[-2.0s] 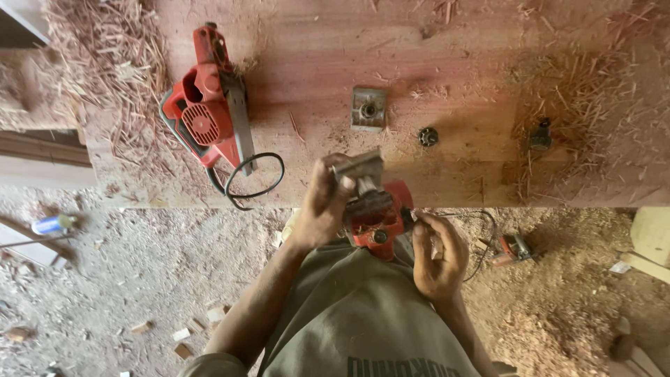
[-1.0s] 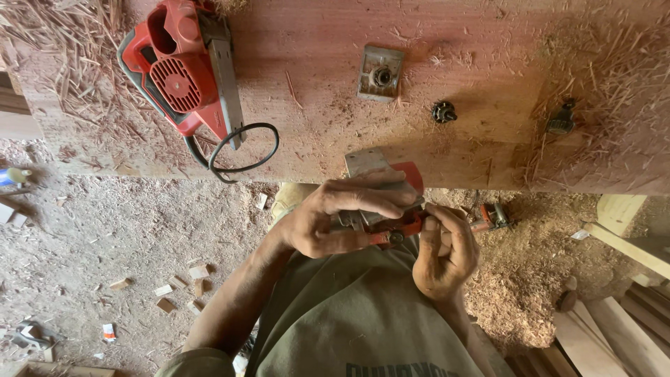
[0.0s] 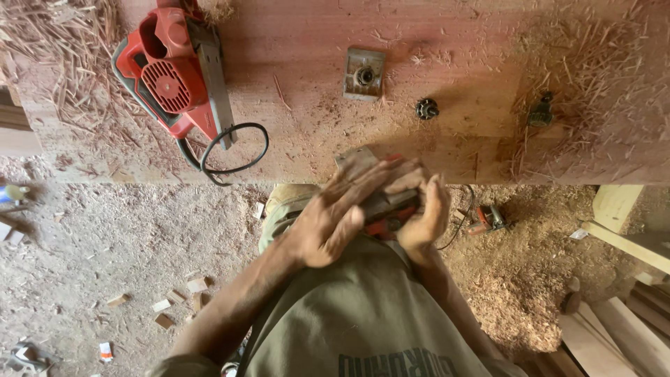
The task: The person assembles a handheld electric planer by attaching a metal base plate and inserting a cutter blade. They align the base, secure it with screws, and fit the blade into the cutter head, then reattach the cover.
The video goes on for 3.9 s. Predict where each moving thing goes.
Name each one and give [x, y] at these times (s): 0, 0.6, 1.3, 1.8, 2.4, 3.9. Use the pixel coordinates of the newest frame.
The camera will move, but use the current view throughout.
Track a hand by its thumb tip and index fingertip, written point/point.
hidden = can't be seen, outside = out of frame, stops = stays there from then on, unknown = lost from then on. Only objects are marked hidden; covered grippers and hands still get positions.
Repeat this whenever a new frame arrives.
red electric planer body: [383, 213] [374, 215] [366, 214] [358, 200] [351, 191] [355, 180]
metal planer base plate: [389, 202] [372, 193] [359, 189] [356, 179] [348, 174] [350, 162]
left hand: [368, 226]/[377, 166] [372, 231]/[354, 178] [361, 239]/[335, 189] [310, 189]/[334, 180] [307, 192]/[332, 177] [317, 182]/[339, 169]
right hand: [407, 189]/[430, 177] [408, 170]/[389, 167] [408, 155]/[379, 168] [398, 141]/[370, 166] [372, 152]/[363, 153] [349, 158]/[364, 136]

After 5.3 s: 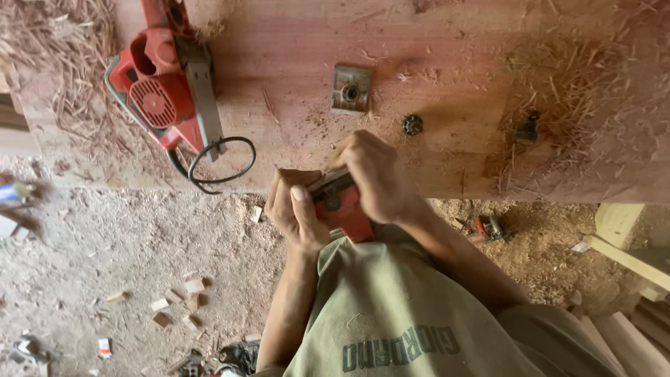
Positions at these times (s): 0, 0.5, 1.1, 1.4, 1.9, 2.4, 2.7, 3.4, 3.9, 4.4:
red electric planer body: [341, 207] [358, 208] [339, 202] [316, 174] [306, 168] [302, 185] [308, 192] [309, 206] [309, 206] [321, 238]
metal planer base plate: [329, 180] [331, 184] [309, 160] [287, 129] [278, 129] [286, 148] [287, 157] [286, 175] [288, 175] [312, 232]
black adjustment knob: [412, 125] [418, 122] [381, 215] [330, 201] [315, 183] [332, 190] [332, 190] [333, 203] [333, 215] [361, 243]
left hand: [298, 189]/[317, 174] [355, 232]/[345, 170] [320, 197]/[321, 144] [299, 165]/[298, 109] [293, 167]/[293, 110] [298, 190]/[299, 128] [300, 200]/[298, 137] [299, 214]/[293, 156] [306, 214]/[300, 159] [326, 263]/[339, 221]
right hand: [351, 162]/[341, 166] [406, 132]/[422, 112] [369, 244]/[382, 217] [327, 241]/[344, 214] [302, 223]/[325, 189] [311, 226]/[337, 206] [347, 195]/[344, 202] [332, 222]/[337, 223] [323, 248]/[337, 234] [354, 266]/[362, 244]

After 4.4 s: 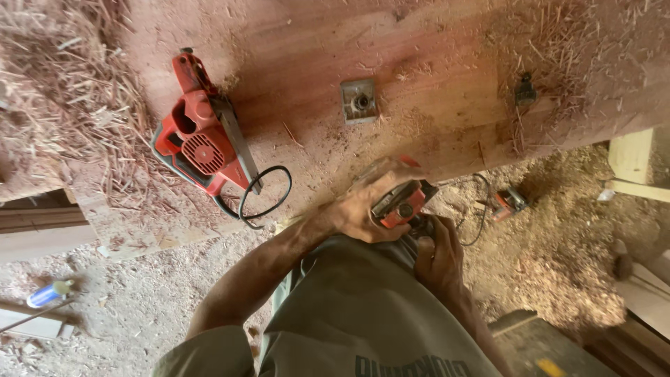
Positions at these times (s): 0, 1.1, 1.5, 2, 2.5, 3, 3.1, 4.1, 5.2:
red electric planer body: [403, 201] [411, 192] [407, 191] [407, 186] [404, 185] [408, 185] [408, 186] [413, 189] [419, 189]
metal planer base plate: [394, 199] [393, 191] [387, 189] [387, 184] [382, 182] [386, 183] [386, 185] [409, 196] [406, 184]
black adjustment knob: [421, 224] [418, 221] [403, 220] [405, 218] [403, 214] [410, 214] [405, 215] [417, 220] [413, 209]
left hand: [409, 227]/[419, 175] [400, 213]/[425, 172] [393, 215]/[420, 172] [391, 212]/[417, 167] [389, 211]/[414, 164] [389, 209]/[417, 165] [390, 210]/[417, 164] [409, 220]/[440, 177] [407, 206]/[437, 169]
right hand: [427, 237]/[427, 217] [432, 230]/[420, 209] [429, 214]/[399, 219] [436, 212]/[398, 233] [426, 215]/[405, 221] [431, 218]/[418, 210] [428, 214]/[408, 222] [430, 220]/[410, 217] [421, 216]/[417, 203]

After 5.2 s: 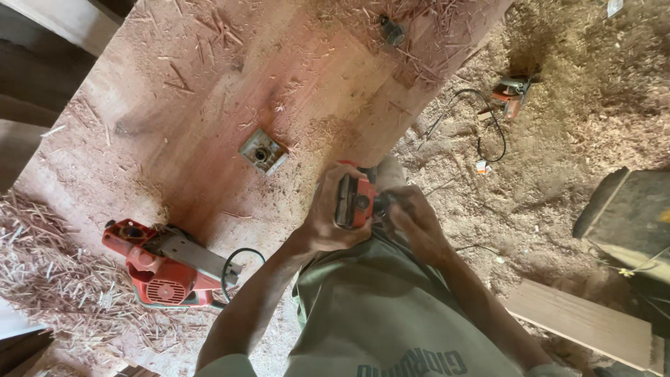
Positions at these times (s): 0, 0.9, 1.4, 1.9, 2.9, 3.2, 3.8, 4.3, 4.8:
red electric planer body: [359, 197] [358, 204] [357, 201] [360, 199] [267, 185] [277, 186] [314, 176] [320, 168] [308, 185]
metal planer base plate: [344, 201] [339, 211] [339, 207] [343, 205] [198, 173] [210, 180] [250, 189] [260, 177] [246, 194]
black adjustment knob: [383, 204] [382, 216] [379, 214] [387, 210] [361, 125] [298, 99] [308, 68] [281, 99] [277, 103]
black adjustment knob: [390, 31] [390, 31] [390, 31] [390, 31] [390, 31] [390, 31] [390, 31] [390, 31] outside
left hand: [365, 214]/[356, 172] [361, 227]/[355, 183] [362, 222]/[356, 181] [365, 221]/[358, 177] [229, 199]/[202, 122] [247, 209]/[210, 133] [293, 209]/[244, 147] [306, 197]/[254, 135] [287, 216]/[246, 154]
right hand: [394, 206]/[385, 195] [399, 228]/[385, 205] [409, 196]/[381, 210] [388, 224]/[382, 206] [360, 133]/[356, 125] [296, 107]/[304, 104] [309, 82]/[306, 63] [285, 104]/[272, 81] [416, 11]/outside

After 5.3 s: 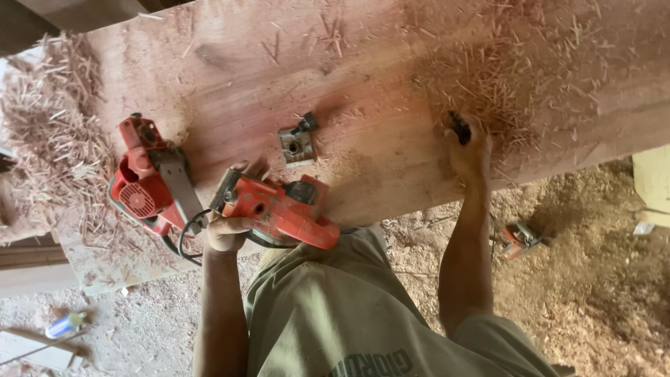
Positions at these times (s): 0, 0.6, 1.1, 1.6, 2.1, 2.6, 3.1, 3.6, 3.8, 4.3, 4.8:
red electric planer body: [278, 212] [277, 227] [275, 230] [274, 231] [274, 234] [275, 230] [267, 229] [277, 223] [277, 222] [274, 214] [277, 211]
metal planer base plate: [225, 190] [225, 207] [223, 211] [224, 213] [223, 215] [225, 209] [221, 216] [230, 212] [229, 210] [226, 204] [229, 201]
black adjustment knob: [460, 129] [341, 143] [316, 154] [296, 159] [294, 155] [267, 149] [241, 138] [235, 143] [236, 142] [244, 146] [248, 146]
left hand: [245, 228]/[246, 165] [251, 245]/[245, 179] [249, 250]/[243, 181] [249, 252]/[244, 182] [250, 253]/[245, 181] [253, 243]/[246, 176] [248, 253]/[240, 184] [258, 247]/[248, 184] [256, 244]/[246, 182] [253, 237]/[245, 174] [255, 231]/[248, 171]
right hand: [448, 131]/[463, 113] [365, 115]/[356, 111] [329, 147]/[328, 134] [316, 152]/[318, 134] [314, 147]/[314, 128] [294, 117]/[277, 128] [289, 123]/[264, 136] [267, 136]/[252, 150] [269, 135]/[254, 150] [269, 144]/[254, 158] [272, 148]/[257, 158]

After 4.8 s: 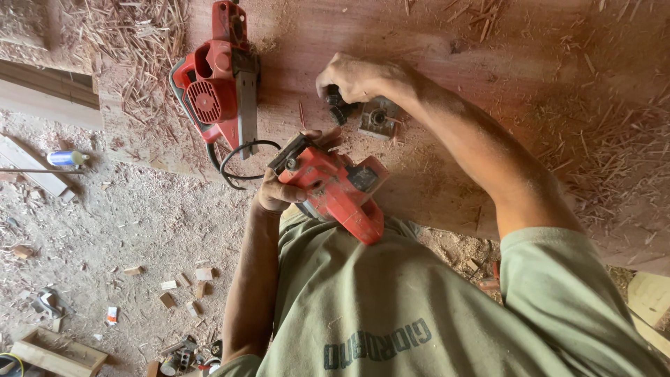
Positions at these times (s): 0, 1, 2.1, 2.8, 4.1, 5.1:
red electric planer body: [333, 188] [337, 201] [364, 186] [361, 192] stops
metal planer base plate: [289, 153] [290, 161] [340, 138] [339, 150] [347, 164] [343, 170]
black adjustment knob: [333, 96] [340, 74] [403, 190] [388, 202] [392, 201] [395, 203]
left hand: [303, 200]/[322, 127] [303, 212]/[326, 136] [357, 191]/[370, 121] [321, 144]/[367, 125] [368, 208]/[374, 145] [368, 216]/[373, 150]
right hand: [345, 93]/[323, 95] [344, 88]/[329, 77] [392, 198]/[411, 175] [379, 219]/[400, 183] [397, 203]/[405, 212] [411, 210]/[423, 192]

